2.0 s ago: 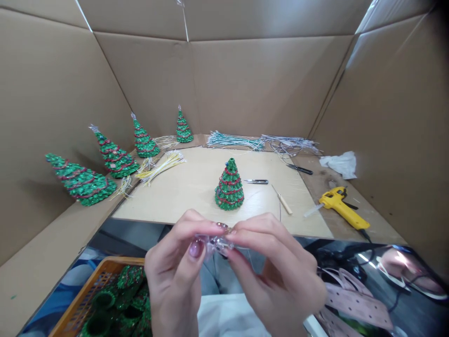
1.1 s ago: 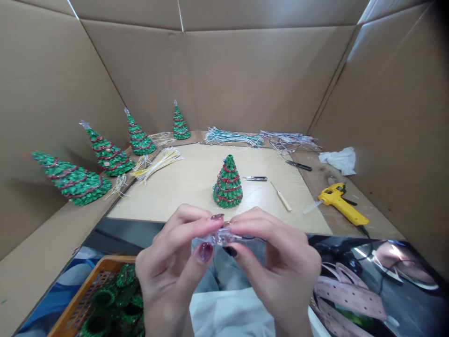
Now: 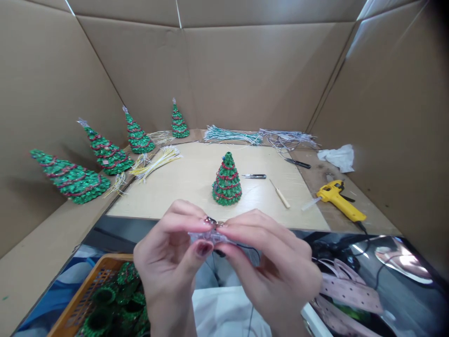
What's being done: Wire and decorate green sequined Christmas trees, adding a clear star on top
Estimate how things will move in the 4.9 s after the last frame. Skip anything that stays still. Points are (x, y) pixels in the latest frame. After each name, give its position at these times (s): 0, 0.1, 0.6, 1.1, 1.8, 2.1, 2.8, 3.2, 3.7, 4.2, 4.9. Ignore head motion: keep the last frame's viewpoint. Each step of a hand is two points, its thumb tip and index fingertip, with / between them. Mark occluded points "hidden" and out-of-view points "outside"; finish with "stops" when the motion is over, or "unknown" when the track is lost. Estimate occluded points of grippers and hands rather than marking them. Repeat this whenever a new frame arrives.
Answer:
clear plastic star topper: (208, 237) (208, 235) (202, 226) (192, 225) (188, 222) (181, 223) (184, 222) (187, 215) (206, 213) (213, 217) (210, 217)
thin white and purple wire: (251, 251) hidden hidden hidden hidden hidden hidden (204, 299) (218, 262) (233, 268) hidden
left hand: (212, 238)/(209, 231) (211, 237)/(211, 225) (191, 219)/(200, 214) (173, 216)/(209, 211) (170, 203)/(201, 212) (164, 205)/(192, 210) (169, 202)/(197, 212) (174, 198)/(200, 206) (179, 202)/(222, 196) (199, 208)/(219, 197) (198, 218)/(204, 214)
right hand: (219, 242)/(213, 237) (220, 236)/(212, 238) (210, 236)/(207, 230) (206, 236)/(193, 249) (201, 233)/(182, 241) (193, 234)/(175, 235) (197, 236)/(179, 238) (198, 227)/(186, 238) (203, 219)/(199, 236) (213, 223)/(204, 250) (209, 224)/(210, 249)

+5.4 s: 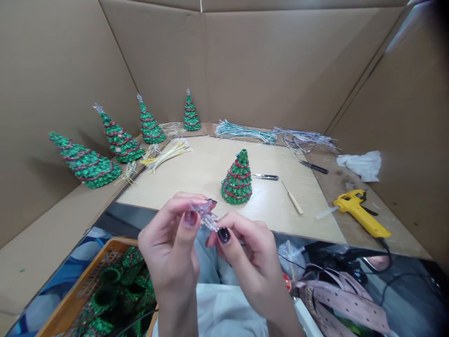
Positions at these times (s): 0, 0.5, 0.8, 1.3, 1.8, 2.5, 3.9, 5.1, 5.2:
clear plastic star topper: (205, 214) (196, 219) (202, 219) (204, 219) (189, 222) (200, 228) (224, 223) (391, 201) (390, 199)
left hand: (190, 207)/(203, 210) (185, 203)/(209, 200) (189, 203)/(212, 208) (192, 203)/(220, 208) (171, 209)/(201, 196) (187, 215)/(203, 211) (215, 220)/(239, 202) (222, 217)/(225, 227) (215, 212)/(219, 221)
right hand: (214, 235)/(203, 254) (208, 236)/(201, 245) (214, 231)/(204, 237) (215, 230)/(205, 238) (202, 234)/(199, 260) (209, 242)/(205, 267) (221, 230)/(208, 247) (408, 200)/(354, 214) (406, 196)/(354, 214)

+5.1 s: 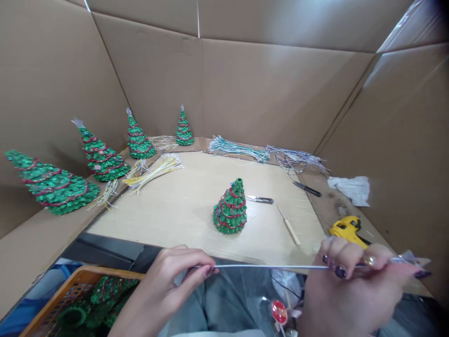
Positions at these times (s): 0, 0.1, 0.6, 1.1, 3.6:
clear plastic star topper: (407, 259) (406, 258) (390, 247) hidden hidden
thin white and purple wire: (274, 267) (273, 263) (280, 278) (279, 287) (289, 210)
left hand: (214, 266)/(218, 278) (206, 259)/(211, 271) (196, 256)/(202, 263) (228, 261)/(233, 268) (241, 214)/(251, 215)
right hand: (425, 260)/(367, 270) (423, 256)/(366, 270) (431, 250)/(383, 244) (238, 267)/(241, 269) (253, 214)/(259, 219)

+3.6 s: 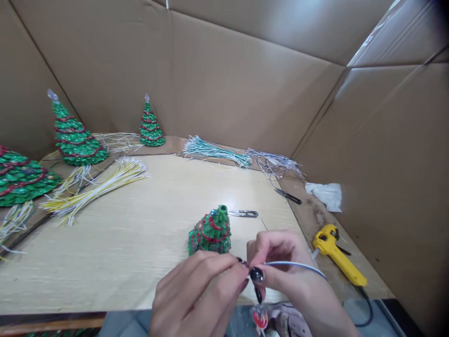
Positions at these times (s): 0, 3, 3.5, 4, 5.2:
thin white and purple wire: (298, 265) (282, 167) (291, 171) (286, 204) (298, 166)
right hand: (248, 273)/(254, 271) (227, 202)/(239, 209) (223, 214)/(233, 211) (225, 209)/(228, 216) (254, 193)/(238, 183)

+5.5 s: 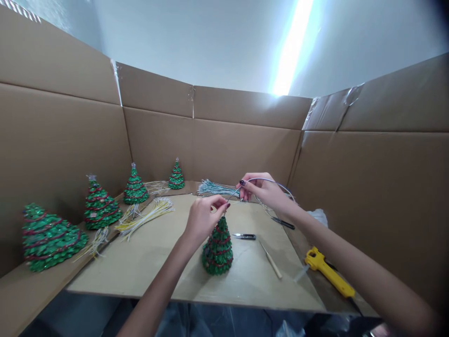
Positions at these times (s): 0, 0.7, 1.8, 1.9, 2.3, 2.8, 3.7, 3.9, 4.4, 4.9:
clear plastic star topper: hidden hidden (263, 157) (263, 154) (251, 157) (231, 176) (234, 203) (235, 197) (227, 205) (234, 200)
thin white and purple wire: (265, 180) (251, 186) (226, 184) (228, 186) (232, 190) (226, 202) (222, 211) stops
left hand: (227, 204)/(227, 210) (226, 214)/(225, 217) (225, 214)/(221, 214) (225, 212)/(222, 213) (228, 212)/(223, 215) (228, 211)/(225, 212) (224, 223)/(221, 211) (231, 235)/(225, 215) (233, 229)/(230, 227) (230, 227)/(228, 224)
right hand: (237, 182)/(238, 191) (228, 192)/(232, 202) (241, 160)/(240, 175) (241, 159)/(240, 175) (233, 162)/(236, 179) (222, 186)/(224, 199) (221, 211)/(219, 212) (222, 207)/(225, 202) (217, 217)/(230, 214) (225, 208)/(227, 206)

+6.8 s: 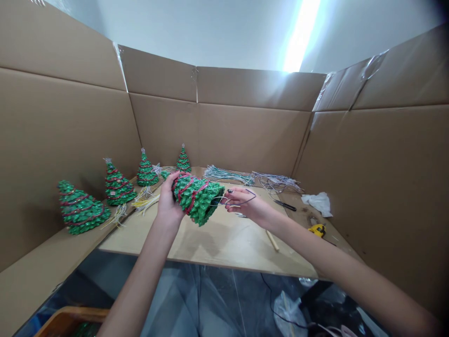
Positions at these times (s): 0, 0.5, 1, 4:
green sequined Christmas tree with red garland: (194, 195) (193, 197) (193, 199) (208, 214)
clear plastic star topper: (157, 169) (151, 168) (160, 176) (174, 178)
thin white and purple wire: (239, 200) (237, 208) (224, 207) (233, 268)
left hand: (183, 171)/(184, 174) (184, 173)/(183, 177) (181, 174)/(182, 178) (200, 190)/(200, 192)
right hand: (225, 193)/(227, 196) (226, 196)/(225, 208) (224, 210)/(219, 216) (232, 262)/(216, 256)

